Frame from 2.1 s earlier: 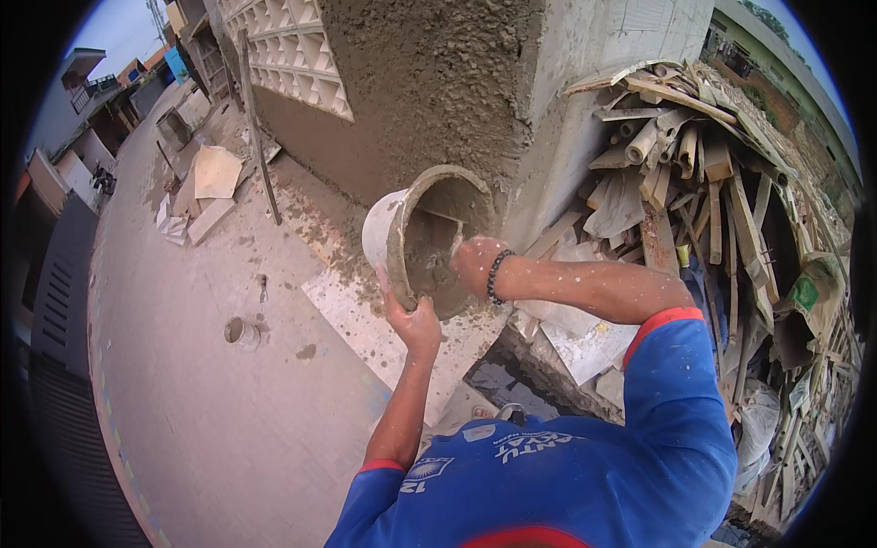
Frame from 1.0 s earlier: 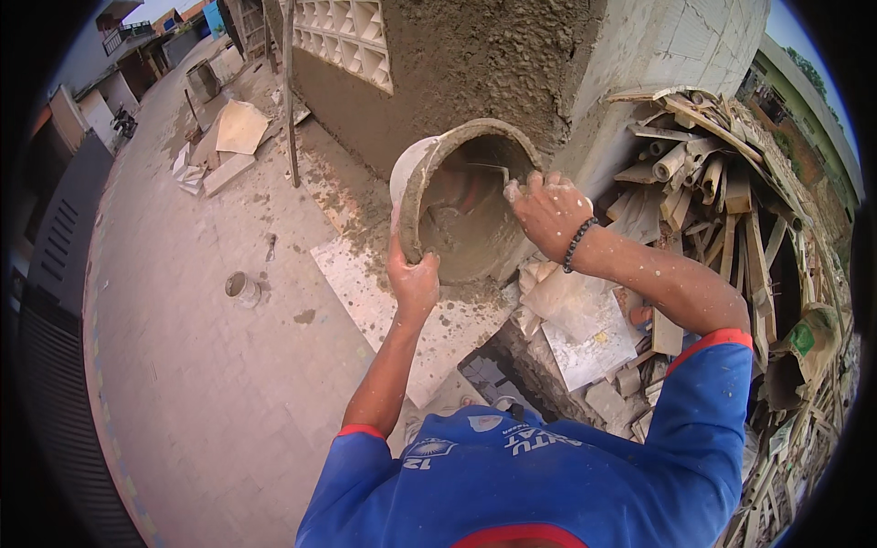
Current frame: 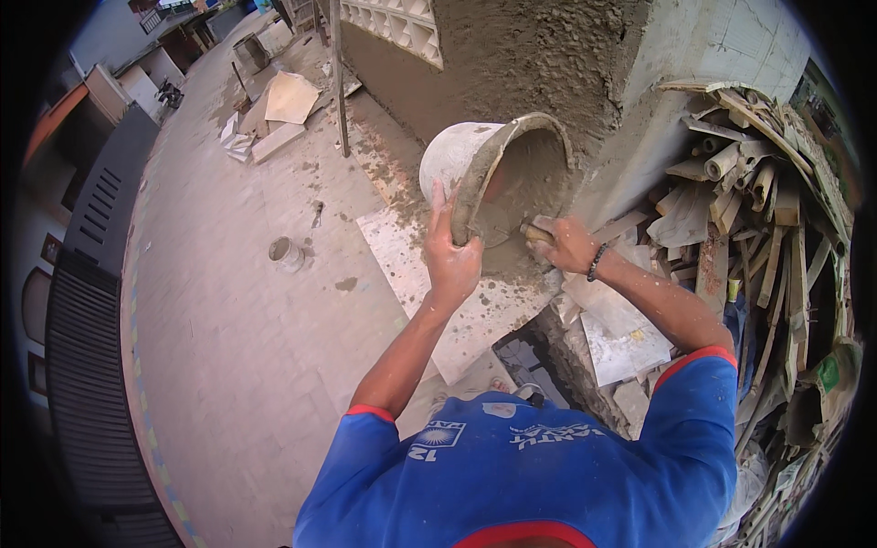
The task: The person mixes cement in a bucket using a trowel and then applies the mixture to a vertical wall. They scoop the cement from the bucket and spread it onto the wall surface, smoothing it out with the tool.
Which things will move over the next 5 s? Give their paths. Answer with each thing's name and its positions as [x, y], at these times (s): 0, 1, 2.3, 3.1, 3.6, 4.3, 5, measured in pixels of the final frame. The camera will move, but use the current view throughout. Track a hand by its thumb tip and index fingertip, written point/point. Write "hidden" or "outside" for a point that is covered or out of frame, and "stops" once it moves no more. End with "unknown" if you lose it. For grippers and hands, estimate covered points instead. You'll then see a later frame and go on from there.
cement-coated white bucket: [499, 189] [422, 213] [372, 273] [282, 316] [280, 309] [263, 300] [236, 309]
wooden-handled trowel: [515, 234] outside [388, 275] [288, 299] [296, 292] [270, 265] [287, 317]
left hand: [467, 236]/[451, 187] [401, 258]/[378, 233] [358, 316]/[344, 295] [268, 345]/[262, 323] [265, 338]/[259, 315] [259, 332]/[239, 306] [242, 348]/[221, 319]

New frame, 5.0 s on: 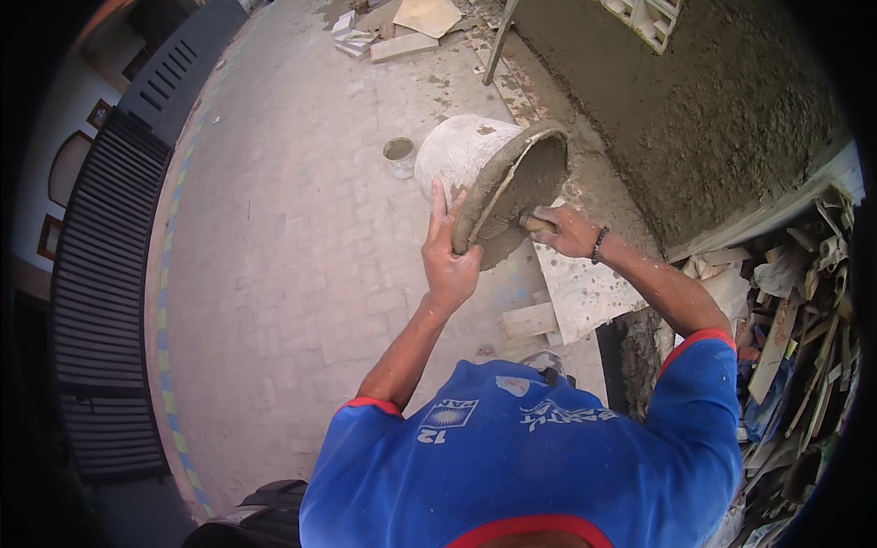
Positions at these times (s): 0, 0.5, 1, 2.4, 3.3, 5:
cement-coated white bucket: [493, 185] [494, 185] [562, 246] [361, 223] [497, 91] [520, 111]
wooden-handled trowel: [518, 221] [558, 173] [744, 222] [555, 251] [540, 158] [554, 181]
left hand: [468, 241]/[461, 190] [460, 231]/[445, 198] [531, 273]/[519, 245] [351, 233]/[342, 234] [479, 89]/[475, 86] [503, 105]/[507, 99]
right hand: [536, 237]/[532, 220] [609, 222]/[605, 201] [775, 272]/[785, 238] [563, 268]/[570, 274] [536, 168]/[544, 172] [550, 191]/[558, 187]

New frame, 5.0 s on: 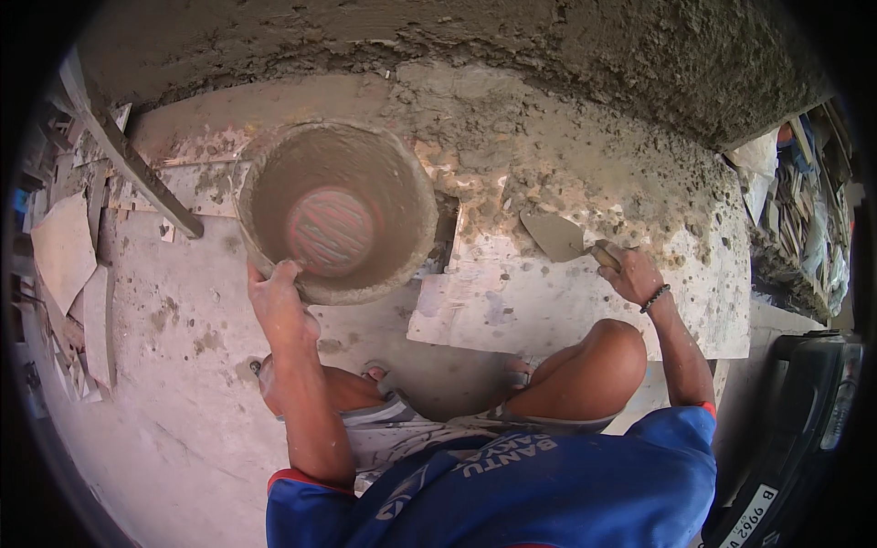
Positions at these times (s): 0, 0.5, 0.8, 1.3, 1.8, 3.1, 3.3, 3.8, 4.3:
cement-coated white bucket: [337, 212] [366, 210] [356, 202] [359, 198] [358, 195] [353, 187] stops
wooden-handled trowel: [567, 241] [570, 202] [502, 207] [495, 137] [482, 118] [485, 180] [459, 139] [437, 101] [415, 106]
left hand: [293, 262]/[272, 233] [314, 240]/[303, 212] [313, 228]/[298, 204] [321, 223]/[304, 202] [317, 212]/[307, 201] [297, 182]/[293, 182] stops
right hand: [600, 271]/[594, 246] [596, 237]/[597, 219] [542, 220]/[540, 204] [522, 152]/[528, 142] [509, 121]/[515, 113] [521, 188]/[514, 172] [489, 148]/[488, 135] [458, 105]/[466, 91] [454, 123]/[450, 101]

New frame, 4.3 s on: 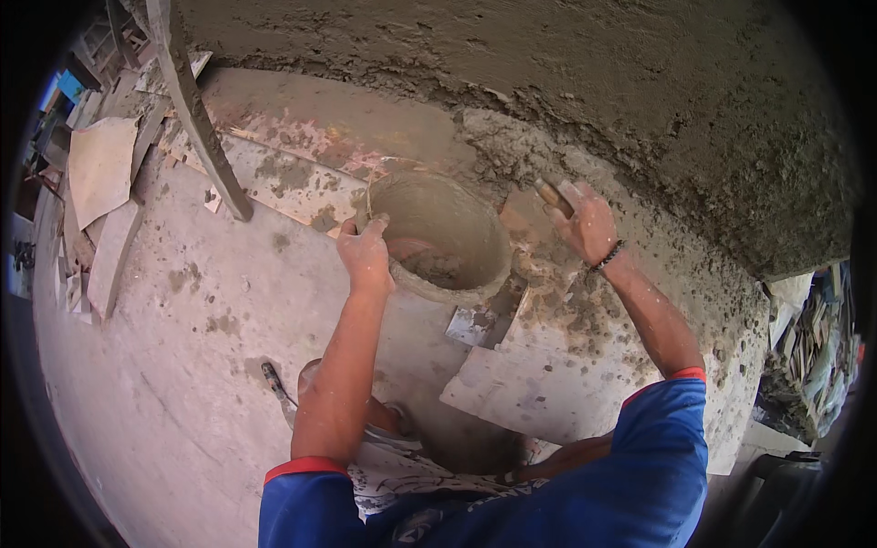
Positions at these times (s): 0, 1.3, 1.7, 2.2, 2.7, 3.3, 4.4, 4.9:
cement-coated white bucket: [436, 237] [299, 246] [299, 245] [321, 239] [362, 225] [421, 235] [435, 229] [435, 231]
wooden-handled trowel: [521, 179] [470, 211] [471, 205] [487, 157] [493, 156] [566, 215] [597, 191] [572, 176]
left hand: [384, 216]/[377, 210] [258, 256]/[244, 251] [261, 256]/[245, 250] [278, 248]/[265, 238] [315, 232]/[302, 221] [376, 227]/[364, 213] [388, 220]/[374, 207] [388, 217]/[375, 206]
right hand: [553, 210]/[556, 186] [449, 205]/[452, 210] [445, 208]/[450, 210] [480, 159]/[481, 161] [486, 181]/[488, 181] [596, 267]/[599, 246] [614, 205]/[624, 199] [598, 212]/[602, 193]

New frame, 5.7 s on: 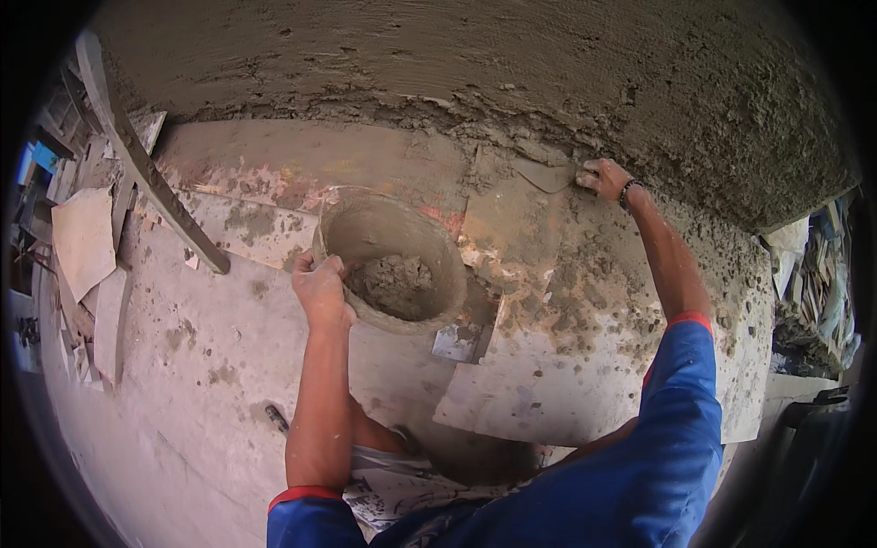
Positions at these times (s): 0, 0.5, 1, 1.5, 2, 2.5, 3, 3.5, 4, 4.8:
cement-coated white bucket: [392, 260] [390, 260] [385, 263] [379, 265] [384, 260] [380, 262] [377, 266] [300, 281] [282, 304] [307, 278]
wooden-handled trowel: [552, 177] [538, 174] [430, 210] [551, 252] [516, 166] [510, 158] [412, 205] [417, 274] [437, 209] [441, 168]
left hand: [337, 258]/[326, 248] [338, 256]/[324, 246] [319, 257]/[311, 253] [321, 263]/[309, 261] [326, 259]/[310, 252] [327, 261]/[311, 255] [321, 267]/[308, 260] [262, 292]/[248, 284] [239, 319]/[228, 311] [261, 295]/[248, 284]
right hand: [579, 180]/[585, 164] [557, 186]/[568, 178] [488, 248]/[485, 224] [588, 267]/[586, 255] [535, 176]/[537, 165] [533, 177]/[540, 167] [478, 251]/[477, 230] [415, 289]/[414, 288] [425, 202]/[429, 204] [428, 172]/[434, 174]

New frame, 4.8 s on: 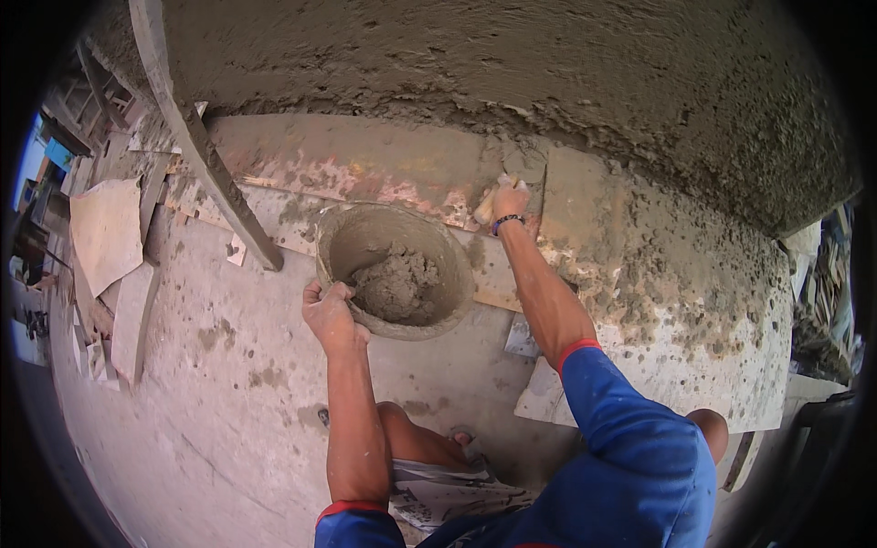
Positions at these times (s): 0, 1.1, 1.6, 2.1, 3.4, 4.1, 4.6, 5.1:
cement-coated white bucket: [396, 271] [393, 279] [398, 279] [434, 264] [499, 260] stops
wooden-handled trowel: [513, 173] [518, 246] [516, 160] [520, 146] [656, 290] [645, 212] [663, 203] [618, 242]
left hand: [344, 288]/[327, 277] [344, 292]/[327, 280] [352, 292]/[333, 278] [387, 275]/[368, 260] [443, 256]/[434, 242] stops
right hand: [501, 175]/[504, 178] [556, 249]/[556, 241] [537, 168]/[542, 169] [544, 163]/[551, 154] [686, 304]/[683, 296] [655, 223]/[660, 225] [675, 235]/[679, 233] [648, 256]/[641, 242]

